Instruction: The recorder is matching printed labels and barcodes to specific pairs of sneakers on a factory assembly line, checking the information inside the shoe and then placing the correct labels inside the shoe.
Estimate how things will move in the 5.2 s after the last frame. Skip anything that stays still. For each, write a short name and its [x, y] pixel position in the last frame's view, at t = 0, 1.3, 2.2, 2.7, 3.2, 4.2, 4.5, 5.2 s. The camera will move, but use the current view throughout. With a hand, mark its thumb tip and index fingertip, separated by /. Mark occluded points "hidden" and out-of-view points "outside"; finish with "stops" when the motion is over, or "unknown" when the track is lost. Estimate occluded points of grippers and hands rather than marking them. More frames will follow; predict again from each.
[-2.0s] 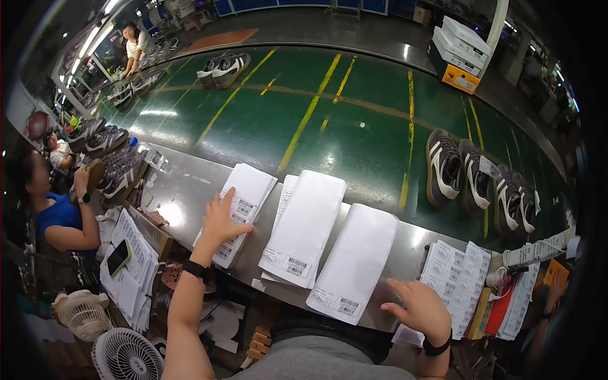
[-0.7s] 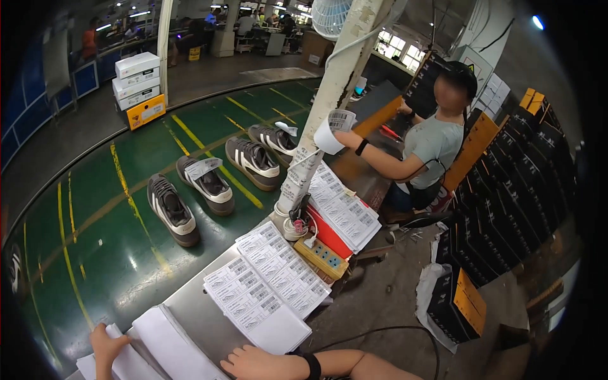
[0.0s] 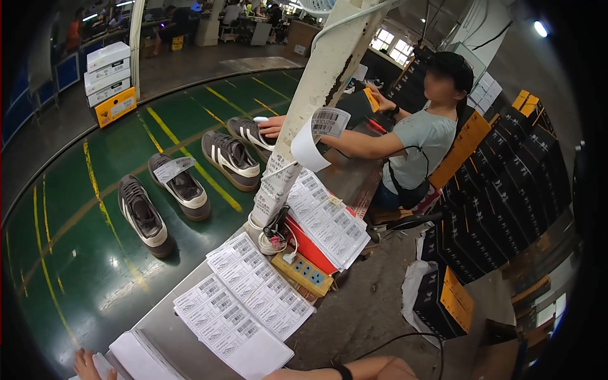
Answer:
brown sneaker with white stripes: hidden hidden hidden hidden hidden [100, 260] [141, 323] [168, 337]
left hand: [106, 373]/[86, 353] outside/[132, 374] unknown
right hand: outside outside [172, 364]/[128, 333] [181, 369]/[142, 339] [165, 362]/[136, 338] [115, 290]/[110, 276] [113, 314]/[105, 297] [106, 293]/[99, 288]

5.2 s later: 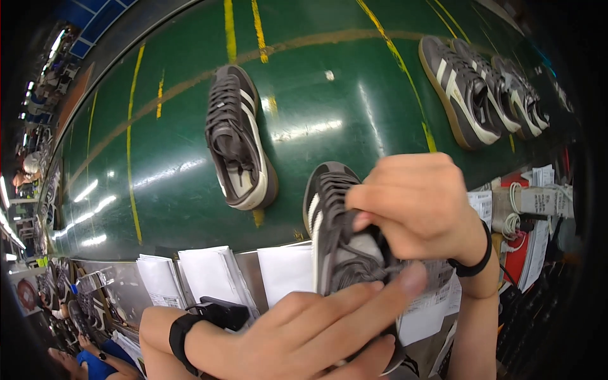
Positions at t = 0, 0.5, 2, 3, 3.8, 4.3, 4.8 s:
brown sneaker with white stripes: [347, 252] [457, 98] stops
brown sneaker with white stripes: [238, 138] [254, 174] [345, 132] [345, 132] [350, 97] [413, 234] [421, 189]
white barcode label: hidden hidden [442, 292] [443, 293] [449, 90] [483, 96] [483, 96]
left hand: [371, 356]/[366, 332] [294, 252]/[265, 239] [403, 302]/[434, 269] [407, 302]/[436, 269] [376, 177]/[365, 136] [397, 314]/[375, 293] [408, 286]/[403, 262]
right hand: [366, 211]/[361, 202] [264, 177]/[265, 147] [453, 289]/[457, 279] [456, 295]/[462, 289] [448, 87]/[461, 78] [396, 208]/[401, 183] [411, 141]/[408, 140]

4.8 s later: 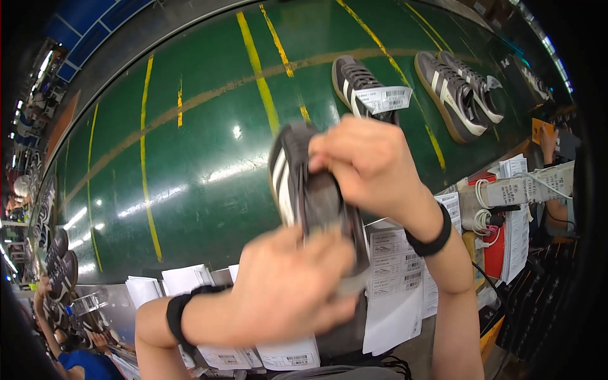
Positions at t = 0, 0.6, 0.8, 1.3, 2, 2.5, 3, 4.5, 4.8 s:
brown sneaker with white stripes: [313, 199] [313, 123] [308, 124] [365, 115] stops
brown sneaker with white stripes: hidden [66, 261] [66, 261] [66, 261] [66, 261] [70, 253] [84, 241] [259, 190] [276, 237]
brown sneaker with white stripes: hidden [65, 231] [65, 231] [65, 231] [82, 219] [76, 228] [106, 184] [207, 140] [207, 140]
left hand: [344, 292]/[328, 269] [332, 199]/[327, 170] [331, 195]/[329, 174] [290, 190]/[297, 146] [76, 221]/[58, 226] [67, 234]/[70, 244] [96, 172]/[101, 191] [193, 213]/[196, 198] [239, 316]/[240, 295]
right hand: [325, 157]/[320, 157] [359, 180]/[355, 166] [386, 357]/[378, 355] unknown

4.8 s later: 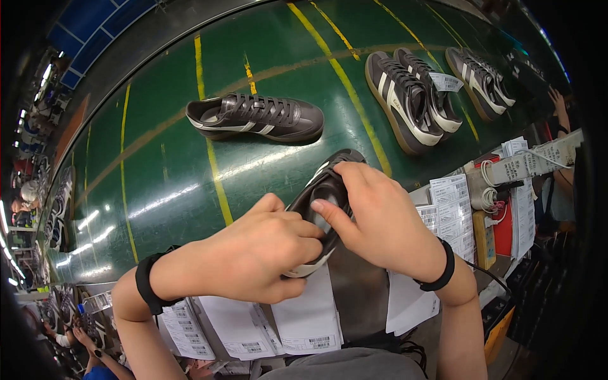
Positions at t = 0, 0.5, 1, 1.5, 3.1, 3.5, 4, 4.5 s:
brown sneaker with white stripes: [321, 209] [343, 246] [355, 140] [389, 128] stops
brown sneaker with white stripes: [255, 118] [255, 118] [260, 112] [275, 198] hidden [402, 94] stops
white barcode label: hidden hidden hidden hidden hidden [331, 338] [403, 340] [393, 320]
white label backing sheet: hidden hidden hidden hidden hidden [327, 281] [424, 247] [307, 247]
stack of barcode label sheets: [307, 313] [307, 313] [307, 313] [307, 313] [307, 313] [297, 296] [316, 289] [316, 289]
left hand: [292, 285]/[295, 263] [338, 328]/[338, 314] [192, 135]/[197, 110] [290, 293]/[280, 280] [339, 339]/[320, 294] [315, 340]/[282, 289] [349, 347]/[325, 296] [360, 332]/[359, 344]
right hand: [326, 202]/[343, 184] [349, 196]/[344, 197] [353, 143]/[358, 119] [289, 208]/[288, 181] [362, 318]/[355, 293] [348, 308]/[347, 283] [459, 284]/[455, 263] [361, 352]/[375, 346]

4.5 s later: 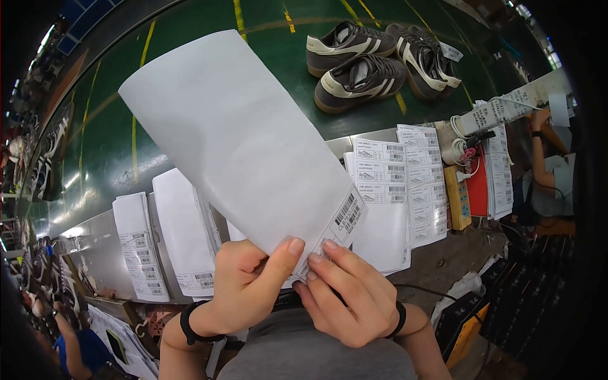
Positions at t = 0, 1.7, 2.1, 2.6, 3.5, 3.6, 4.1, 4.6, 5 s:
brown sneaker with white stripes: [361, 83] [361, 83] [361, 83] [361, 83] [388, 87] [393, 82] [401, 79] stops
brown sneaker with white stripes: [350, 46] [350, 46] [367, 49] [307, 72] [369, 50] [370, 53] [384, 50] stops
white barcode label: [334, 233] [415, 70] [402, 72] [424, 73] stops
white label backing sheet: [247, 157] [240, 195] [240, 195] [240, 195] [240, 195] [240, 195] [227, 204] [264, 239] [276, 230]
stack of barcode label sheets: [259, 213] [259, 213] [259, 213] [259, 213] [259, 213] [259, 213] [232, 212] [266, 248] [288, 245]
left hand: [293, 242]/[295, 266] [213, 181]/[203, 166] [327, 69]/[345, 49] [294, 115]/[283, 99] [342, 78]/[348, 70] [346, 76]/[349, 63] [257, 244]/[226, 197] [273, 311]/[257, 265] [275, 320]/[259, 241]
right hand: [302, 284]/[317, 274] [416, 72]/[419, 79] [384, 78]/[395, 78] [328, 72]/[340, 54] [371, 96]/[380, 86] [368, 94]/[374, 87] [292, 264]/[296, 235] [271, 325]/[265, 252] [305, 322]/[319, 243]

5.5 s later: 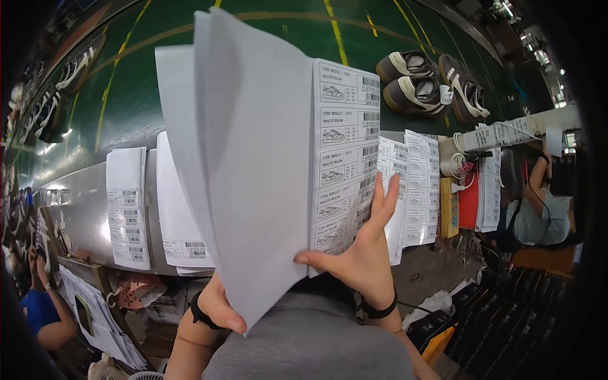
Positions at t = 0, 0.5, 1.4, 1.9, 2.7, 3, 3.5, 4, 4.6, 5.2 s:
white label backing sheet: [181, 133] [306, 154] [450, 214] [424, 200] [422, 198] [422, 206] [433, 204] [422, 201] hidden hidden
stack of barcode label sheets: [290, 171] [346, 167] [264, 194] [321, 174] stops
full sheet of barcode labels: hidden hidden [499, 205] [408, 213] [427, 222] [427, 222] [427, 222] [427, 222] hidden hidden
left hand: [242, 324]/[261, 242] [323, 288]/[295, 164] [223, 213]/[214, 182] unknown
right hand: [304, 248]/[396, 175] [301, 261]/[374, 178] [373, 193]/[407, 169] [382, 231]/[407, 225] [375, 225]/[406, 227] [377, 235]/[404, 238] [412, 243]/[428, 243] [408, 244]/[422, 245] [372, 252]/[385, 231] [374, 184]/[390, 178]

